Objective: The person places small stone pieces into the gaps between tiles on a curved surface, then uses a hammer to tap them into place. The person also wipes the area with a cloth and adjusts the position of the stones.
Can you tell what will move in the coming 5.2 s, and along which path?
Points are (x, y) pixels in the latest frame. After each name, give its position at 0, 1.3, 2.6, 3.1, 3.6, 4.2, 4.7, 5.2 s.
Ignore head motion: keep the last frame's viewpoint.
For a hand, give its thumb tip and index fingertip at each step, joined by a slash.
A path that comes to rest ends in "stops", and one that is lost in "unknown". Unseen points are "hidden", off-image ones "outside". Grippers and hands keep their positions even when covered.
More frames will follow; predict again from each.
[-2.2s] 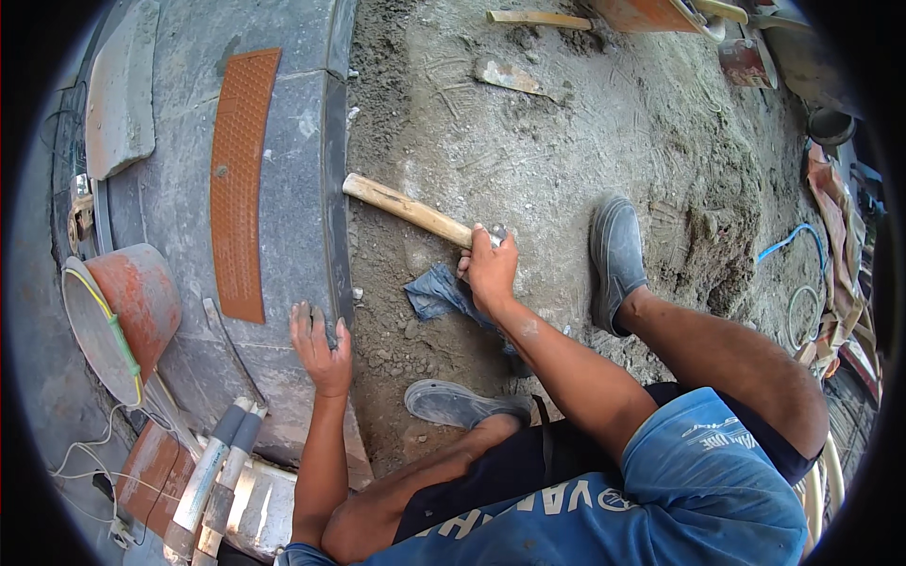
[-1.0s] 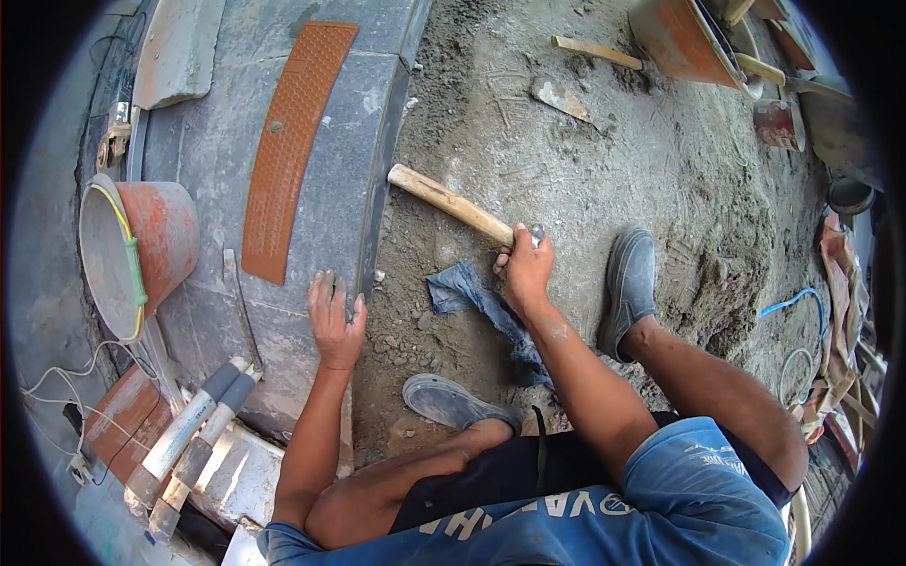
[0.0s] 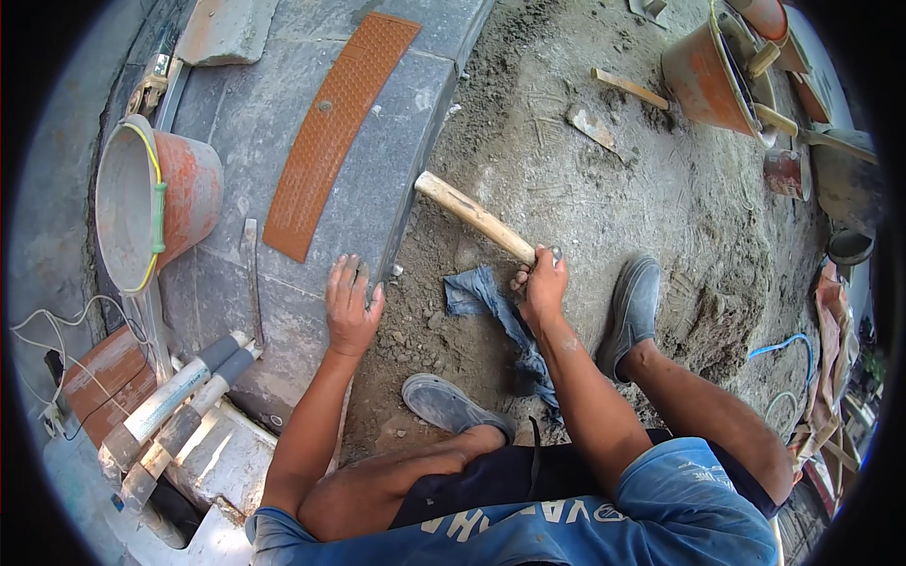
wooden-handled ball-peen hammer: (488, 224) (541, 227) (523, 221) stops
left hand: (374, 287)/(365, 266) (377, 296)/(371, 278) (350, 305)/(380, 299) (358, 330)/(386, 297) (356, 332)/(380, 298) (368, 321)/(378, 299) stops
right hand: (541, 248)/(541, 255) (596, 222)/(599, 226) (465, 80)/(461, 84) (470, 75)/(467, 76) (465, 78)/(462, 81) (465, 83)/(463, 84) stops

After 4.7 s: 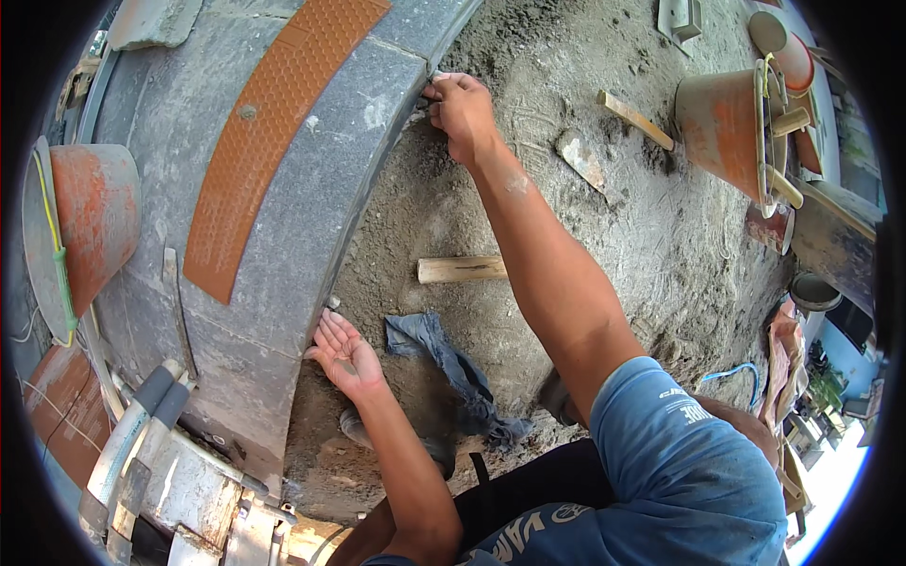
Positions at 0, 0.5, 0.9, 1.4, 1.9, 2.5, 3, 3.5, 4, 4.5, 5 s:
left hand: (302, 351)/(315, 322) (303, 351)/(316, 322) (309, 351)/(320, 321) (313, 346)/(322, 313) (307, 347)/(316, 328) (309, 344)/(306, 337) (308, 347)/(305, 340) (300, 347)/(299, 341) (289, 358)/(291, 351) (315, 344)/(310, 341) (321, 337)/(322, 333)
right hand: (437, 77)/(431, 83) (438, 76)/(429, 87) (440, 81)/(435, 85) (440, 72)/(436, 78) (423, 99)/(411, 119) (384, 127)/(380, 153) (376, 131)/(379, 156) (370, 136)/(373, 169) (364, 137)/(373, 167) (396, 117)/(407, 141) (398, 103)/(407, 124)

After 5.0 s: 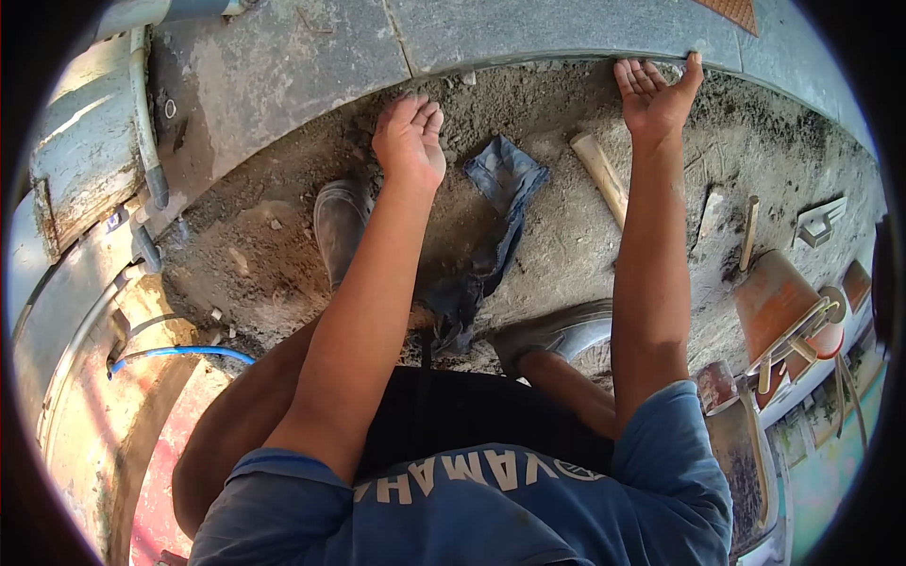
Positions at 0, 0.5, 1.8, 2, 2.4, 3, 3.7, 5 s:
left hand: (410, 98)/(409, 97) (419, 80)/(431, 80) (406, 78)/(422, 77) (400, 80)/(413, 81) (385, 85)/(398, 85) (370, 74)/(383, 80) (476, 88)/(492, 92) (385, 115)/(393, 80)
right hand: (695, 61)/(647, 66) (701, 63)/(652, 64) (691, 62)/(646, 65) (692, 61)/(646, 64) (689, 60)/(647, 69) (682, 48)/(646, 58) (675, 70)/(655, 78) (684, 265)/(698, 251)

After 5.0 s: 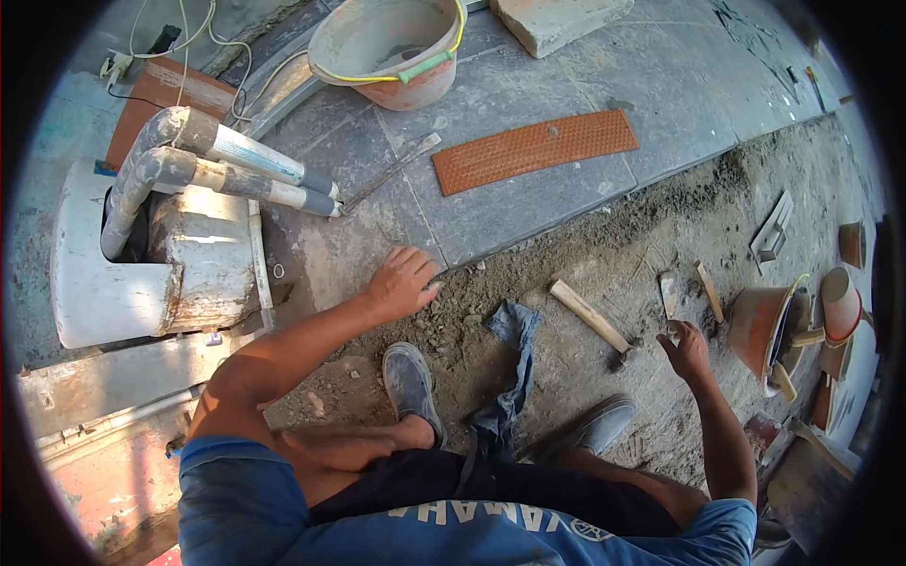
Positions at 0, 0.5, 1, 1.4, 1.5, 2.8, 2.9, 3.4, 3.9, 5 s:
small worn trowel: (668, 296) (668, 296) (665, 298) (655, 276) (644, 263) (620, 231) (618, 230) (618, 236) (626, 258) (626, 258)
left hand: (435, 290)/(437, 268) (552, 246)/(557, 246) (540, 222)/(552, 227) (546, 221)/(559, 224) (544, 221)/(558, 223) (525, 211)/(563, 222) (524, 211)/(563, 220) (525, 215)/(563, 222) (537, 216)/(566, 225) (383, 357)/(382, 348)
right hand: (662, 339)/(671, 325) (671, 333)/(680, 325) (663, 330)/(670, 329) (657, 309)/(660, 309) (651, 291)/(652, 288) (623, 242)/(621, 235) (617, 244)/(620, 233) (627, 242)/(620, 240) (638, 223)/(643, 215) (655, 336)/(652, 310)

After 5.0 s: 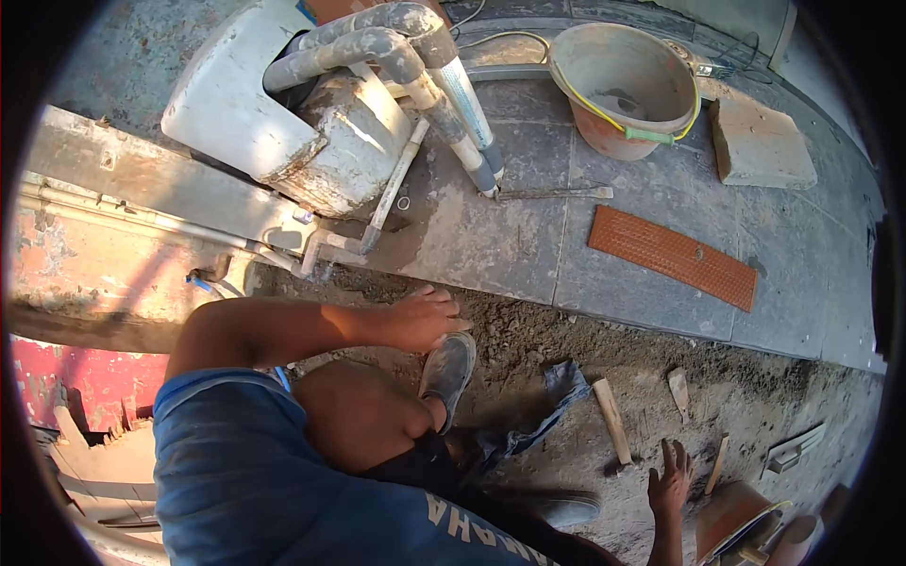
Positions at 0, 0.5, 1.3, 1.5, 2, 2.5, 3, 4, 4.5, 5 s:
thin curved white strip: hidden hidden (510, 318) (502, 311) (507, 317) (512, 311) (546, 338) (608, 386) (596, 410) (582, 436)
left hand: (445, 336)/(450, 329) (429, 218)/(427, 207) (499, 322)/(505, 314) (493, 318)/(497, 312) (501, 316)/(502, 312) (507, 312)/(510, 311) (507, 343)/(512, 345) (602, 370)/(609, 369) (586, 389)/(587, 395) (588, 429)/(580, 421)
right hand: (654, 468)/(667, 446) (662, 457)/(670, 427) (514, 330)/(520, 320) (505, 317)/(511, 312) (514, 318)/(519, 315) (523, 315)/(524, 309) (492, 363)/(482, 347) (606, 399)/(601, 400) (562, 407)/(562, 411) (574, 463)/(573, 459)

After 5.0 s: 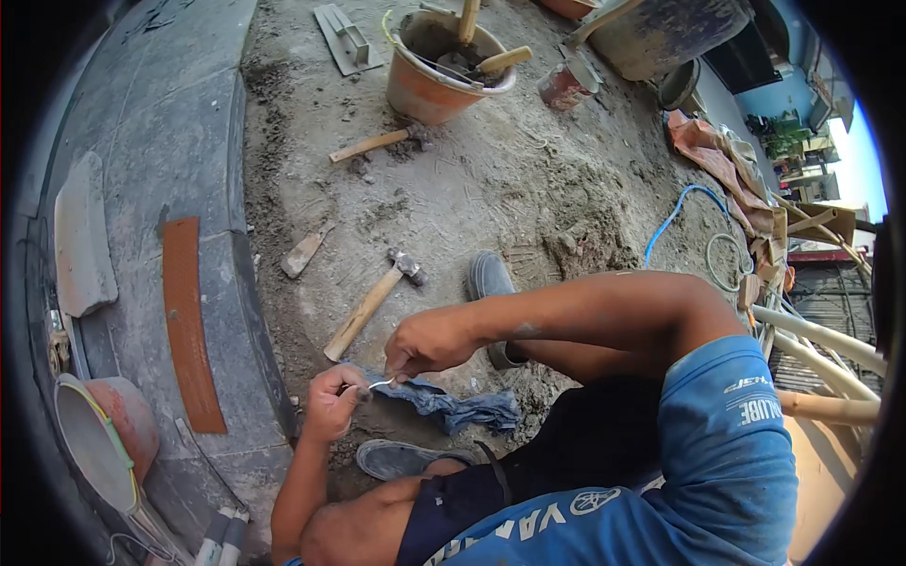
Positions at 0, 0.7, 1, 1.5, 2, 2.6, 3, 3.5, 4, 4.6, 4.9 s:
thin curved white strip: (378, 383) (317, 287) (284, 269) (265, 258) (266, 257) (261, 261) stops
left hand: (367, 384)/(365, 391) (311, 302)/(313, 292) (290, 291)/(283, 285) (274, 309)/(273, 301) stops
right hand: (409, 375)/(407, 373) (337, 270)/(331, 266) (300, 258)/(301, 258) (280, 245)/(277, 247) (274, 243)/(270, 244) (267, 251)/(267, 250) (266, 251)/(266, 249) stops

